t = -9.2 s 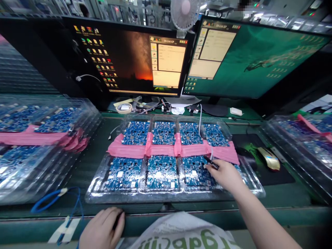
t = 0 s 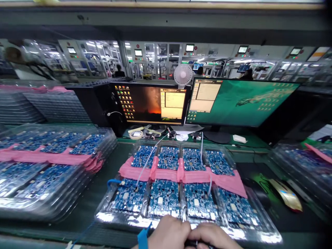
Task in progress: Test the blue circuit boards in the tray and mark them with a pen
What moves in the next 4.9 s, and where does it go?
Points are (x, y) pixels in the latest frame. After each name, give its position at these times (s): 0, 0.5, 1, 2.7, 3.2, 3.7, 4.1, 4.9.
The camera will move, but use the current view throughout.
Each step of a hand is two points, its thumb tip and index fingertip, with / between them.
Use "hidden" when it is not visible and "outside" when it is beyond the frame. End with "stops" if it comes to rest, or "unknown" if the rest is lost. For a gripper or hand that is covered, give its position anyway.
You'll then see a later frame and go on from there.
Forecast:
black marker pen: (193, 244) (227, 222) (220, 219) hidden hidden hidden hidden hidden
white test cable with plug: (204, 165) (204, 165) (204, 165) (204, 165) (204, 165) (201, 164) (203, 164) (198, 143)
left hand: outside/(183, 239) (194, 228)/(195, 226) (194, 229)/(194, 227) unknown

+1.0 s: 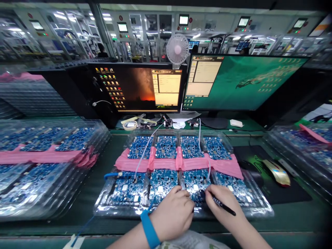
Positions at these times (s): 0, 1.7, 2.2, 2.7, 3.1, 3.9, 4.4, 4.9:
black marker pen: (219, 203) hidden hidden hidden hidden hidden (202, 207) (204, 208)
white test cable with plug: (203, 152) (203, 152) (203, 152) (199, 153) (201, 153) (195, 131) (194, 133) (193, 134)

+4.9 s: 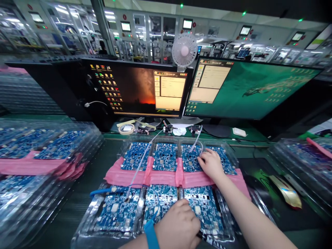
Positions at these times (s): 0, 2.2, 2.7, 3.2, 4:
black marker pen: (210, 240) (203, 221) (200, 235) outside (123, 229)
left hand: (199, 241)/(193, 231) (204, 230)/(197, 217) outside outside/(63, 245) (96, 245)/(101, 238)
right hand: (199, 157)/(200, 160) (234, 204)/(225, 191) unknown

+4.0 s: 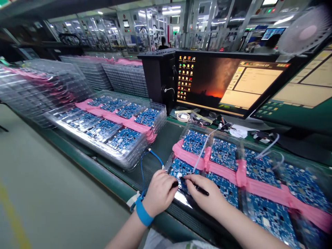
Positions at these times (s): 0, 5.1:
left hand: (177, 187)/(179, 184) (250, 205)/(249, 202)

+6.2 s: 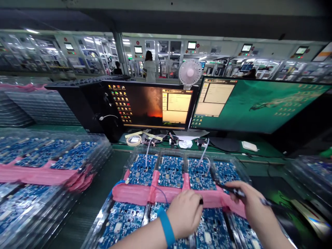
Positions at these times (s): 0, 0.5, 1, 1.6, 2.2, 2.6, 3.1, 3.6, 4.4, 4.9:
black marker pen: (249, 197) (219, 184) (234, 188) (223, 196) (216, 196) (214, 202) (213, 200) stops
white test cable with plug: (203, 157) (203, 157) (203, 157) (203, 157) (203, 157) (202, 157) (202, 156) (226, 158) (220, 164) (221, 165)
left hand: (201, 210)/(202, 203) (200, 199)/(200, 195) (200, 194)/(203, 191) (201, 200)/(205, 194) (198, 208)/(200, 200) (197, 204)/(200, 193) (197, 202)/(199, 193) stops
right hand: (234, 187)/(223, 188) (210, 177)/(206, 180) (220, 177)/(215, 182) (209, 183)/(201, 187) (210, 190)/(206, 178) (207, 177)/(206, 177) (207, 172)/(208, 175) (244, 170)/(247, 175) (239, 174)/(241, 179) (240, 174)/(242, 179)

